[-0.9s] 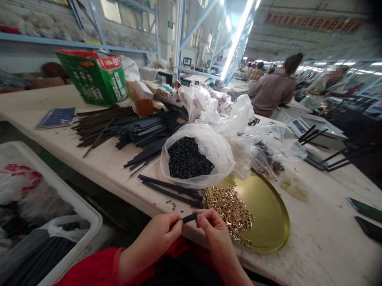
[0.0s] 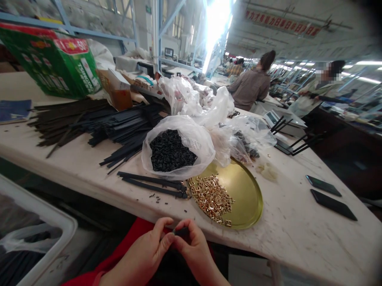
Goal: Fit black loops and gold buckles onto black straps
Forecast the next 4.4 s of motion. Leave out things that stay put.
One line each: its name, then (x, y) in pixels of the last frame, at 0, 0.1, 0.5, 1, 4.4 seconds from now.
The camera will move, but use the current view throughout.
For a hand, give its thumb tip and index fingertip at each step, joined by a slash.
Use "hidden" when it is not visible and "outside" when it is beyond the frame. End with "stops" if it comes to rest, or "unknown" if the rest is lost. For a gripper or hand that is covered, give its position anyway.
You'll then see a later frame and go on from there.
black strap: (178, 233) (179, 228) (178, 212) (180, 228) (189, 230)
left hand: (173, 233)/(174, 227) (174, 228)/(177, 223) (174, 212)/(174, 222) (174, 230)/(175, 240) unknown
right hand: (170, 240)/(176, 233) (175, 236)/(177, 223) (205, 193)/(205, 197) (207, 190)/(204, 194) (182, 235)/(181, 234)

